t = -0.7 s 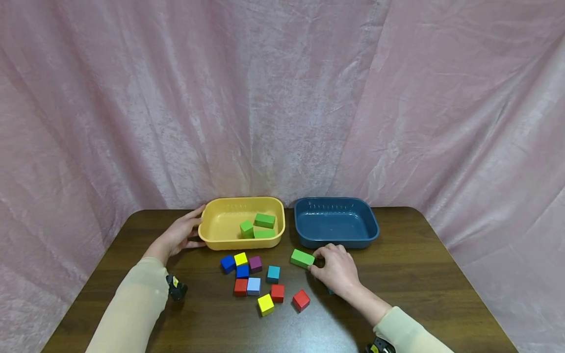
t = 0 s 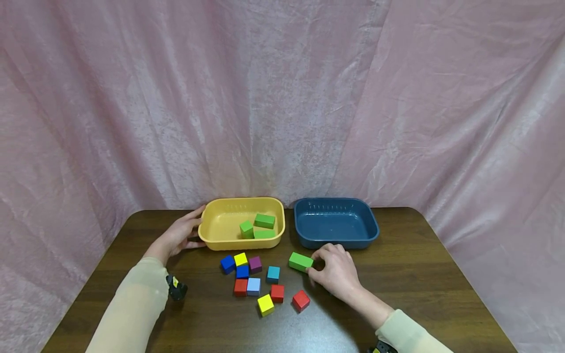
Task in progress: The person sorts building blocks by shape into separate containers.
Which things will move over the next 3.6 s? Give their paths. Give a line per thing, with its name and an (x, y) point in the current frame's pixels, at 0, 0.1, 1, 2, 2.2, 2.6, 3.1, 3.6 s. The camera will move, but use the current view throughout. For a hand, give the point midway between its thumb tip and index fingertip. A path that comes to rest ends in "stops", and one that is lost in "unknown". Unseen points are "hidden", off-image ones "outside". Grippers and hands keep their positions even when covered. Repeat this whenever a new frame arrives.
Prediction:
long green block: (301, 262) (301, 262) (303, 248) (297, 225) (294, 220) (289, 212) (282, 207) (277, 206)
right hand: (307, 265) (307, 265) (309, 252) (303, 228) (301, 224) (295, 215) (289, 210) (283, 208)

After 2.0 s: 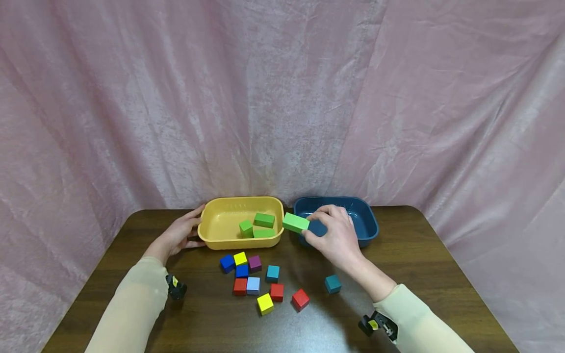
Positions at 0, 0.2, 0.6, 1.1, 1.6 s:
long green block: (296, 224) (293, 219) (288, 210) (281, 206) (276, 205)
right hand: (302, 227) (300, 223) (295, 214) (288, 208) (282, 207)

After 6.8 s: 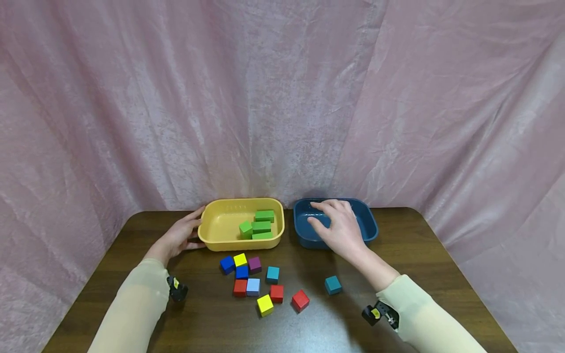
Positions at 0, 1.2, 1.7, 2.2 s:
right hand: (307, 212) (342, 223) (359, 212) (371, 202)

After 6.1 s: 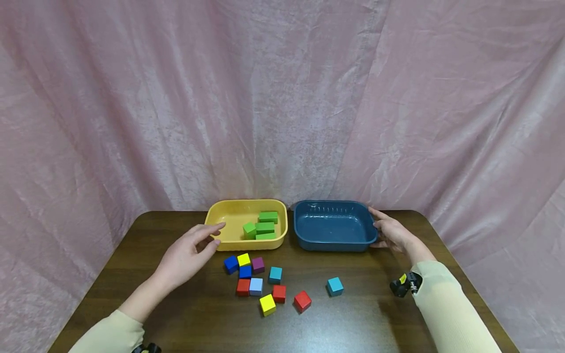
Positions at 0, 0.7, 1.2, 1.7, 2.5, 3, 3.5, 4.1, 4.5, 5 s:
yellow cube: (267, 305) (267, 305) (267, 305) (268, 304) (267, 292) (275, 263) (289, 241) (296, 222) (299, 220) (303, 220)
left hand: (221, 232) (253, 288) (262, 304) (263, 306) (263, 293) (270, 265) (283, 242) (291, 223) (293, 219) (298, 218)

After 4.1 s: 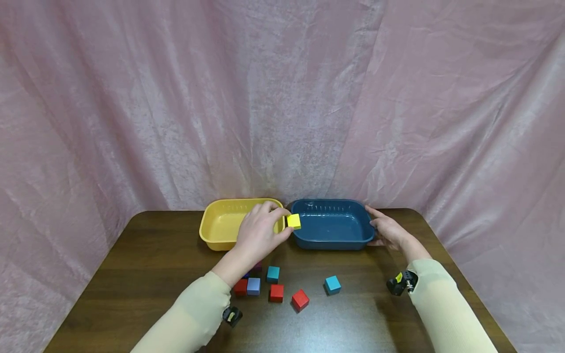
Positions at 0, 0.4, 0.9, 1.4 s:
left hand: (288, 222) (291, 218) (296, 217) (299, 218)

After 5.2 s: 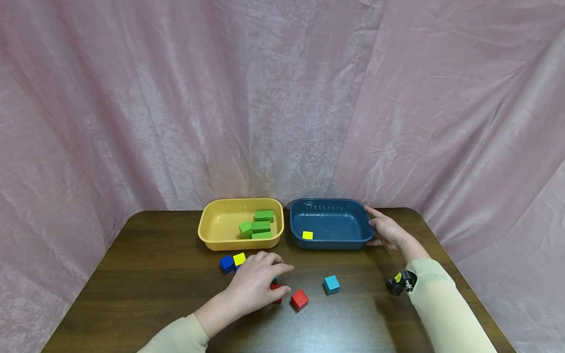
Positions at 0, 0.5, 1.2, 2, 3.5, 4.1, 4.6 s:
red cube: (299, 300) (299, 300) (299, 300) (300, 300) (303, 272) (303, 245) (302, 224)
left hand: (289, 278) (292, 289) (296, 293) (297, 295) (298, 272) (298, 245) (297, 224)

